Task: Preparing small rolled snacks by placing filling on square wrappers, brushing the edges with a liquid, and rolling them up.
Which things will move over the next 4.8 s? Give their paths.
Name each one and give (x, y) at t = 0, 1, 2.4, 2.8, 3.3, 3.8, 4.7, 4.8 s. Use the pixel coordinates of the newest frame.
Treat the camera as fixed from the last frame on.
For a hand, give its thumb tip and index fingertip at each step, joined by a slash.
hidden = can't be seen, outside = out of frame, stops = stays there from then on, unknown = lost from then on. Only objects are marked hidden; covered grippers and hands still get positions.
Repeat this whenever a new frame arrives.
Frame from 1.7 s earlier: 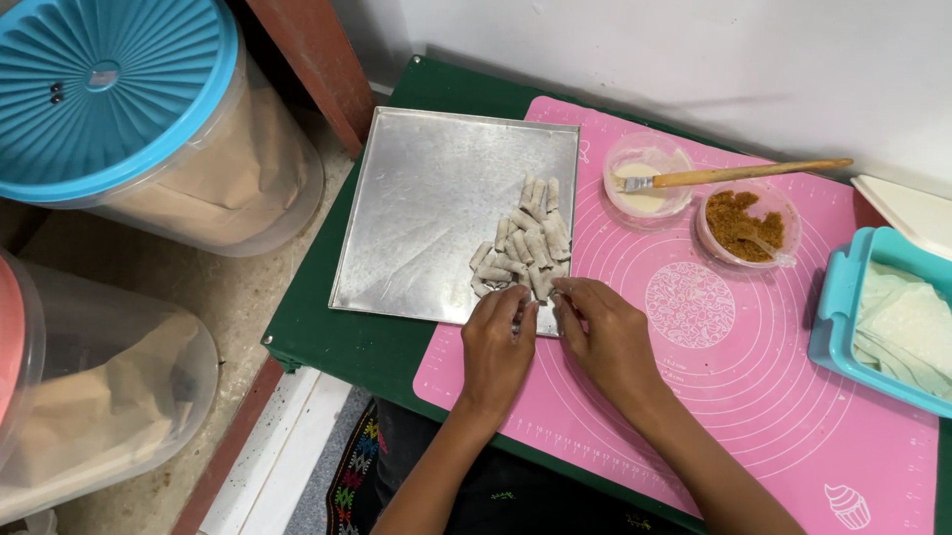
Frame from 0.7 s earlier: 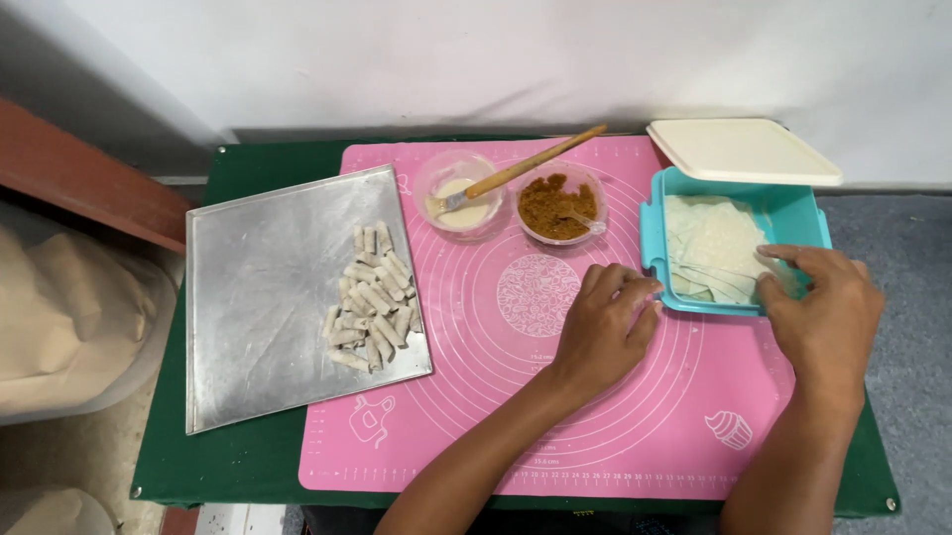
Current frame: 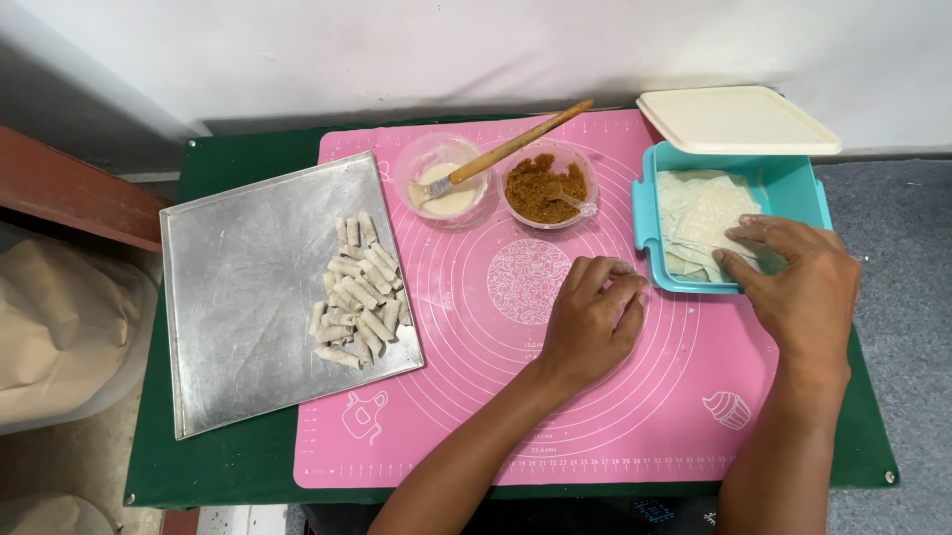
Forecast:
thin triangular pastry wrapper: (714, 220) (710, 214) (531, 316) (507, 305) (508, 315) stops
left hand: (642, 294)/(647, 286) (677, 248)/(678, 239) (513, 334)/(515, 305) (500, 333)/(487, 332) (503, 338)/(483, 330) (503, 340)/(483, 332) (523, 233)/(528, 237) (522, 230)/(526, 231)
right hand: (722, 252)/(735, 230) (724, 243)/(729, 238) (551, 295)/(558, 259) (522, 289)/(533, 264) (543, 272)/(553, 255) (579, 244)/(573, 217) (597, 206)/(603, 197) (595, 206)/(601, 197)

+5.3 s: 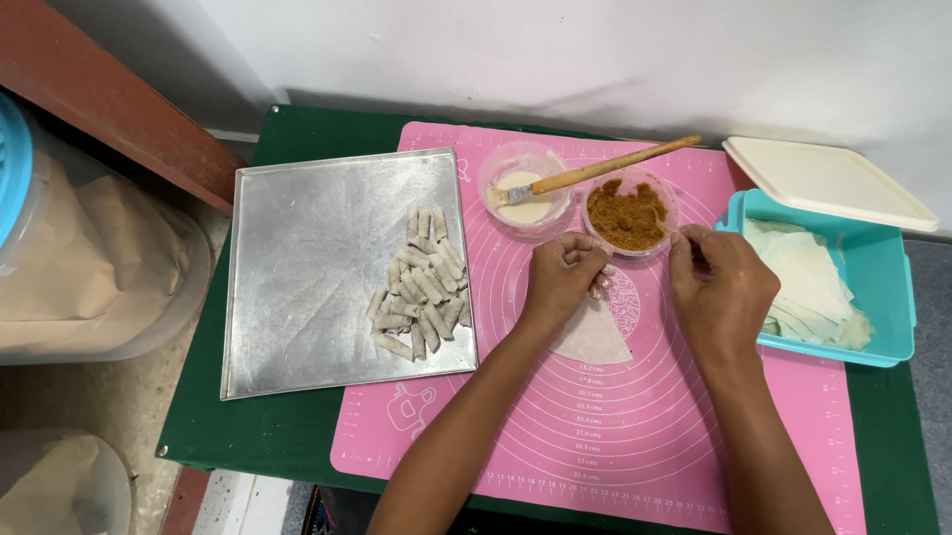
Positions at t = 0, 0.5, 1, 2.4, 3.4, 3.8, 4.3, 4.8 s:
small clear plastic spoon: (665, 232) (663, 231) (659, 232) (659, 253) (655, 250) (653, 249) (653, 241) (651, 295)
left hand: (610, 248)/(605, 255) (610, 257)/(609, 255) (611, 257)/(609, 259) (614, 262)/(610, 258) (615, 263)/(612, 260) (616, 262)/(612, 263) (616, 261)/(612, 261) (575, 284)/(583, 276)
right hand: (683, 237)/(681, 235) (694, 237)/(694, 231) (682, 237)/(679, 234) (685, 254)/(684, 246) (680, 250)/(685, 245) (676, 249)/(683, 243) (683, 242)/(689, 241) (691, 304)/(696, 290)

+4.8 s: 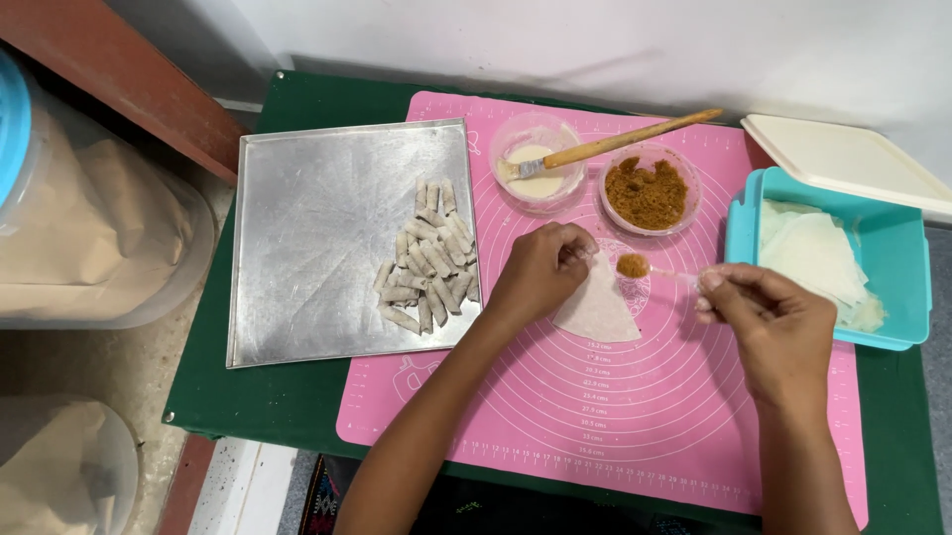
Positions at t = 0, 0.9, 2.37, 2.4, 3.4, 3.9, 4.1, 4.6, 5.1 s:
small clear plastic spoon: (665, 273) (628, 310) (644, 303) (645, 302) (689, 213) hidden hidden hidden hidden
wooden-handled pastry brush: (614, 143) (614, 143) (614, 143) (614, 143) (614, 143) (606, 145) (608, 158) (636, 206) (741, 242)
left hand: (586, 262)/(595, 254) (588, 316)/(582, 297) (596, 324)/(588, 271) (596, 325)/(588, 270) (627, 276)/(625, 215) (528, 225)/(528, 199) (524, 219)/(526, 198) (525, 216)/(526, 195) (510, 219)/(526, 183)
right hand: (706, 282)/(712, 268) (653, 317)/(664, 312) (672, 315)/(680, 310) (674, 314)/(681, 309) (709, 210)/(713, 203) (644, 129)/(657, 123) (635, 144)/(639, 150) (670, 211)/(668, 207) (811, 245)/(810, 248)

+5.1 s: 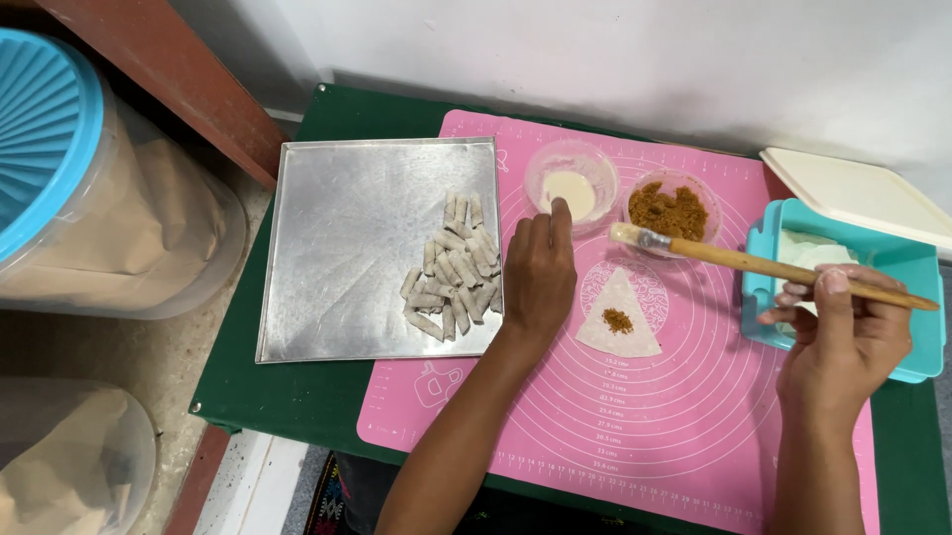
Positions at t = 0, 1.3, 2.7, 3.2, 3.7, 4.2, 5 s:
thin triangular pastry wrapper: (619, 318) (619, 318) (619, 318) (615, 309) (622, 310) (637, 318) (640, 325)
wooden-handled pastry brush: (766, 267) (772, 292) (645, 168) stops
left hand: (540, 234)/(559, 201) (605, 289)/(588, 275) (552, 236)/(555, 208) (598, 298)/(602, 294) (590, 303)/(591, 298) (617, 317)/(610, 306) (619, 347)/(618, 324)
right hand: (835, 274)/(833, 277) (825, 297)/(828, 302) (682, 162)/(673, 176) (598, 345)/(608, 336) (596, 341)/(608, 341) (643, 340)/(648, 343) (661, 338)/(680, 334)

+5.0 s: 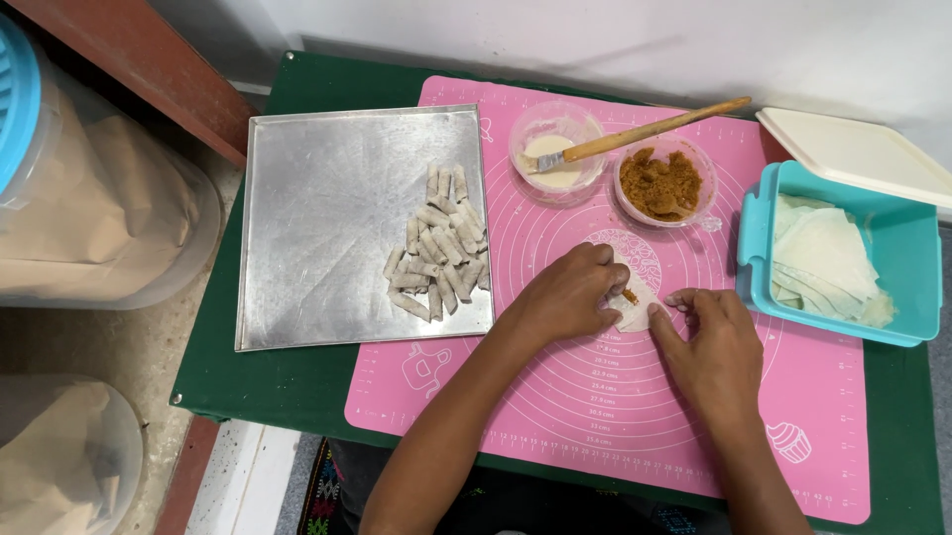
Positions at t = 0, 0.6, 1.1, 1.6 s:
left hand: (612, 322)/(610, 298) (613, 320)/(612, 297) (605, 329)/(606, 300) (620, 333)/(613, 330)
right hand: (655, 312)/(673, 307) (646, 318)/(660, 308) (626, 322)/(632, 319) (647, 310)/(632, 299)

